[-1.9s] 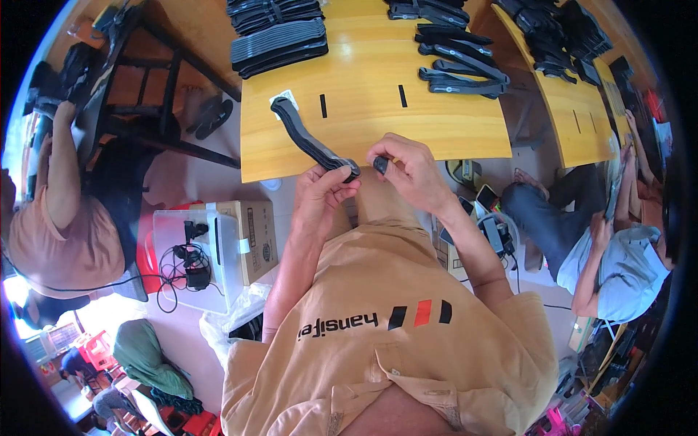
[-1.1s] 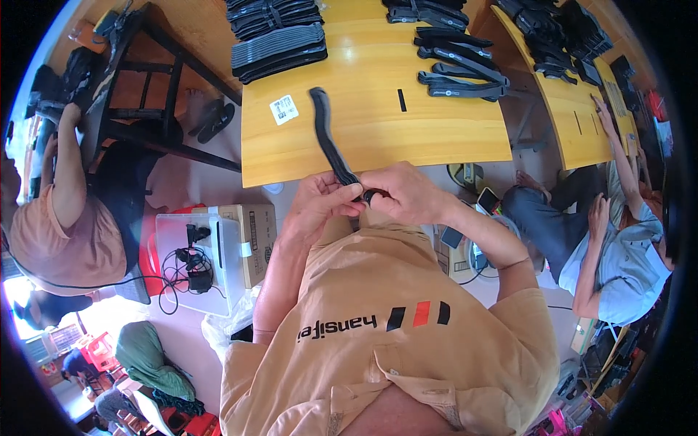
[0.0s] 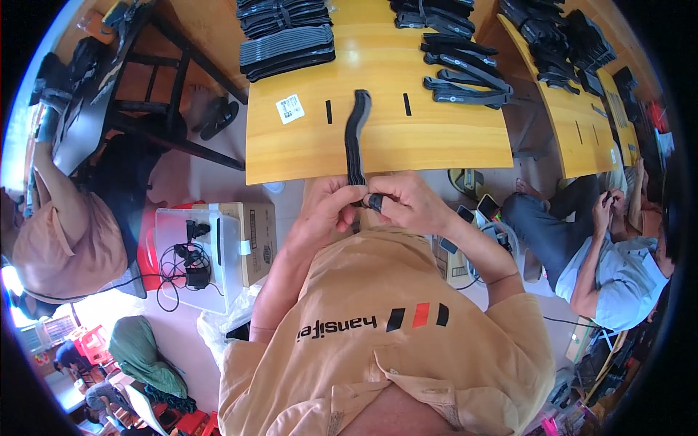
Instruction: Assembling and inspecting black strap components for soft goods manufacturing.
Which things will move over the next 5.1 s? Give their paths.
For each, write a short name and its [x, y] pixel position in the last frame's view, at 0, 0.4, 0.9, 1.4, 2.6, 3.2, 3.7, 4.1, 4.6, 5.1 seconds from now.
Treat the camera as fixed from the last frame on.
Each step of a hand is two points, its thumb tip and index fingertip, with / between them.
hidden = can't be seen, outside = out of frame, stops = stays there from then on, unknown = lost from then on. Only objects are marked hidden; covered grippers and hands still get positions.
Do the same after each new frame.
small stack of black straps: [352, 145] [365, 150] [366, 155] [263, 204] [301, 135] stops
black strap with white logo: hidden [377, 189] [360, 196] [597, 111] [386, 151] [371, 142] [356, 97] [361, 97] stops
left hand: [362, 186]/[361, 201] [350, 190]/[356, 212] [339, 180]/[345, 217] [238, 226]/[250, 245] [395, 145]/[397, 143] [349, 154]/[347, 158] [321, 105]/[322, 106] [323, 104]/[323, 103] [322, 104]/[320, 104] [321, 105]/[309, 93]
right hand: [373, 198]/[378, 210] [389, 171]/[398, 194] [370, 183]/[371, 206] [594, 112]/[591, 126] [432, 143]/[423, 120] [423, 141]/[417, 145] [403, 98]/[398, 97] [407, 98]/[403, 96] [405, 100]/[402, 99] [413, 101]/[405, 98]

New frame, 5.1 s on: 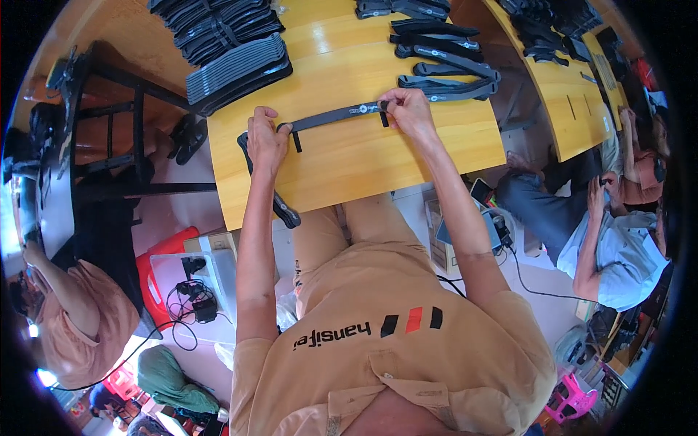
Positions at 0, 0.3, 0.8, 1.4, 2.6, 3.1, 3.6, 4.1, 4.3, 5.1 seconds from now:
small stack of black straps: [275, 199] [275, 199] [275, 199] [275, 199] [275, 199] [264, 195] [239, 223] [250, 221] [246, 227] [253, 225]
left hand: [287, 126]/[272, 116] [288, 125]/[273, 116] [288, 125]/[273, 117] [280, 125]/[273, 117] [308, 140]/[282, 113] [277, 189]/[261, 189] [282, 221]/[285, 206] [303, 222]/[293, 203] [307, 226]/[294, 208] [313, 225]/[303, 207]
right hand: [388, 104]/[378, 102] [389, 101]/[382, 97] [388, 100]/[384, 99] [394, 105]/[388, 101] [370, 135]/[373, 103] [306, 227]/[292, 201] [315, 234]/[297, 213] [336, 232]/[320, 222] [335, 234]/[320, 227] [336, 228]/[326, 221]

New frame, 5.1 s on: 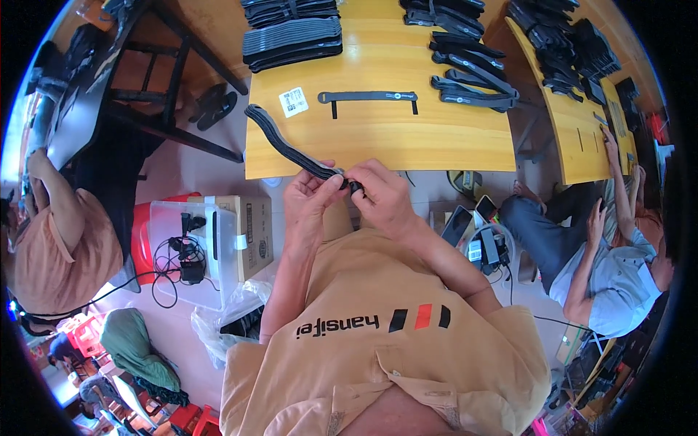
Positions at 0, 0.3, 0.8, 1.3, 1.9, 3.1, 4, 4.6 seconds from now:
small stack of black straps: [289, 152] [279, 151] [277, 138] [281, 132] stops
left hand: [338, 178]/[331, 162] [323, 181]/[318, 167] [305, 164]/[277, 146] [289, 154]/[273, 154] [362, 130]/[341, 96] [422, 139]/[413, 107] stops
right hand: [359, 185]/[352, 174] [375, 159]/[365, 150] [417, 103]/[411, 93] [416, 100]/[410, 89] [417, 101]/[410, 90] [412, 96]/[409, 94] [412, 90]/[408, 87] [417, 93]/[410, 92]

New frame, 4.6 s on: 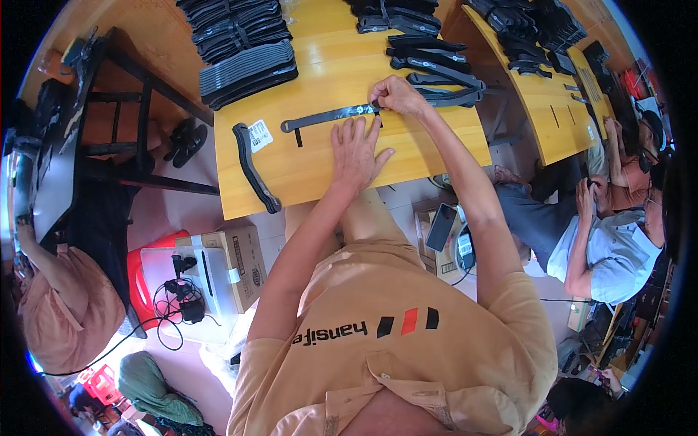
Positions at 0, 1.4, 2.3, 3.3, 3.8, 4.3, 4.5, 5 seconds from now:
small stack of black straps: [250, 171] [250, 171] [250, 171] [250, 171] [251, 173] [234, 190] stops
left hand: [391, 150]/[377, 119] [390, 150]/[377, 119] [387, 148]/[372, 116] [292, 142]/[267, 123] [271, 186]/[254, 191] [263, 201]/[263, 197] [271, 202]/[273, 192] [279, 200]/[277, 189]
right hand: [381, 103]/[374, 103] [384, 99]/[377, 97] [390, 124]/[376, 108] [392, 129]/[379, 115] [298, 206]/[284, 194] [300, 212]/[280, 200] [302, 209]/[284, 199] [313, 208]/[296, 199]

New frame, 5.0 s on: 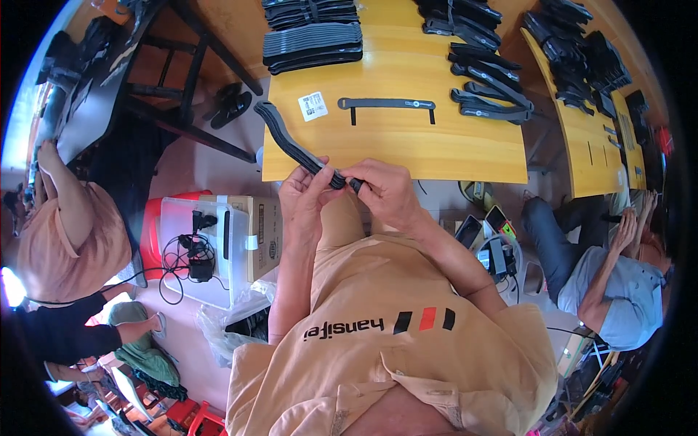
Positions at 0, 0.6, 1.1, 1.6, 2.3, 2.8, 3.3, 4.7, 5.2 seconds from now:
small stack of black straps: [292, 148] [291, 147] [286, 153] [289, 154] [319, 159] [335, 179] [352, 186] [293, 135] [293, 135]
black strap with white logo: hidden hidden hidden hidden [347, 185] [335, 219] [379, 179] [484, 153] [436, 188]
left hand: [327, 168]/[326, 159] [327, 169]/[329, 169] [326, 182]/[331, 208] [315, 178]/[322, 209] [324, 200]/[325, 233] [319, 206]/[335, 233] [325, 217]/[332, 245] [320, 159]/[299, 158] [421, 183]/[420, 161]
right hand: [359, 183]/[346, 170] [356, 186]/[347, 174] [344, 191]/[340, 180] [342, 186]/[341, 182] [355, 169]/[371, 183] [338, 200]/[351, 220] [433, 152]/[420, 161] [527, 165]/[521, 158] [463, 189]/[450, 181]

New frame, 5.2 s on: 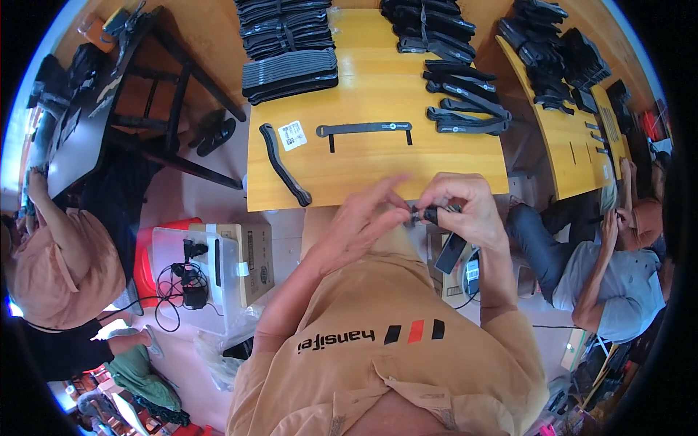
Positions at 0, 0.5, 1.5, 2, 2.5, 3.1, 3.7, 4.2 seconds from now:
black strap with white logo: [414, 210] [371, 189] [367, 136] stops
left hand: [398, 207]/[397, 186] [335, 195]/[335, 199] [326, 138]/[325, 141] [324, 139]/[321, 139] stops
right hand: [442, 209]/[427, 203] [434, 178]/[423, 172] [418, 137]/[412, 130] [419, 140]/[412, 130] [418, 138]/[413, 129] [418, 137]/[419, 129] stops

